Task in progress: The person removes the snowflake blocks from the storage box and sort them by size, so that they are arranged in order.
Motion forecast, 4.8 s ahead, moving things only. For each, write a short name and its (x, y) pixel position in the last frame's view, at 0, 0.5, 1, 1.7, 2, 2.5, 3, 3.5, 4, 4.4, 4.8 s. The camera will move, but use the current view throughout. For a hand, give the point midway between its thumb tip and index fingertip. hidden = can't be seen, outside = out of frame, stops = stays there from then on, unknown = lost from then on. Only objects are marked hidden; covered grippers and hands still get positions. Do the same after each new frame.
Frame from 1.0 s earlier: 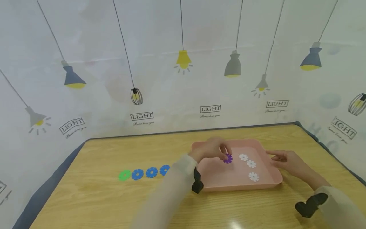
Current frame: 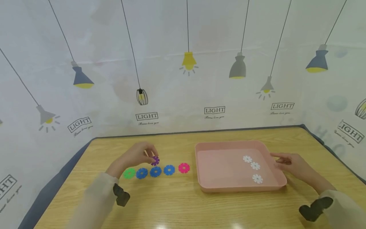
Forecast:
purple snowflake block: (155, 161) (123, 171) (119, 172) stops
left hand: (158, 157) (128, 166) (122, 169) (124, 165) (140, 155) (189, 150) (221, 156) (239, 159) (245, 160) (241, 161) (239, 161)

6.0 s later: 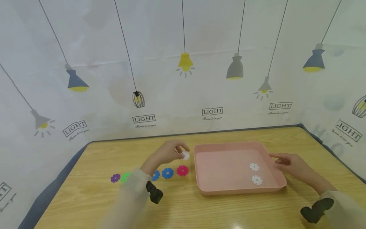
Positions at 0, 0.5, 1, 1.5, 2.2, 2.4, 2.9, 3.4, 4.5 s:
white snowflake block: (185, 155) (115, 173) (105, 178) stops
white snowflake block: (254, 167) (254, 167) (254, 167) (254, 167) (254, 167) (254, 167) (254, 167) (254, 167) (228, 165)
left hand: (185, 153) (121, 168) (109, 173) (117, 166) (210, 158) (229, 162) (249, 166) (250, 167) (228, 162)

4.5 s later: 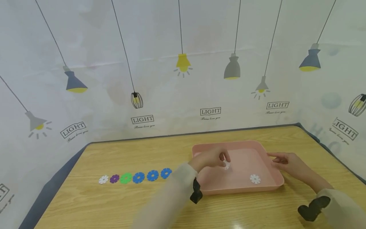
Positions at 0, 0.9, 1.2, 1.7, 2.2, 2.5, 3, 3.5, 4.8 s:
white snowflake block: (226, 164) (148, 162) (122, 167) (95, 177) (93, 179) stops
left hand: (226, 162) (150, 158) (126, 163) (100, 171) (96, 175) (96, 175) (118, 158) (176, 153) (256, 178)

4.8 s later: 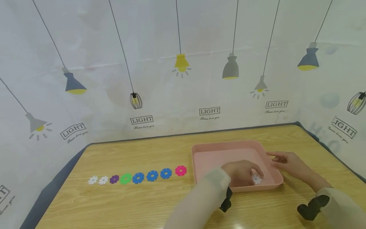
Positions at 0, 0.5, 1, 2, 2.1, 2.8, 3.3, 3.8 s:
white snowflake block: (256, 179) (254, 181) (251, 179) (236, 168) (233, 167) (202, 164) (160, 161) (119, 171)
left hand: (255, 177) (252, 178) (247, 176) (234, 164) (232, 163) (201, 159) (162, 159) (125, 165)

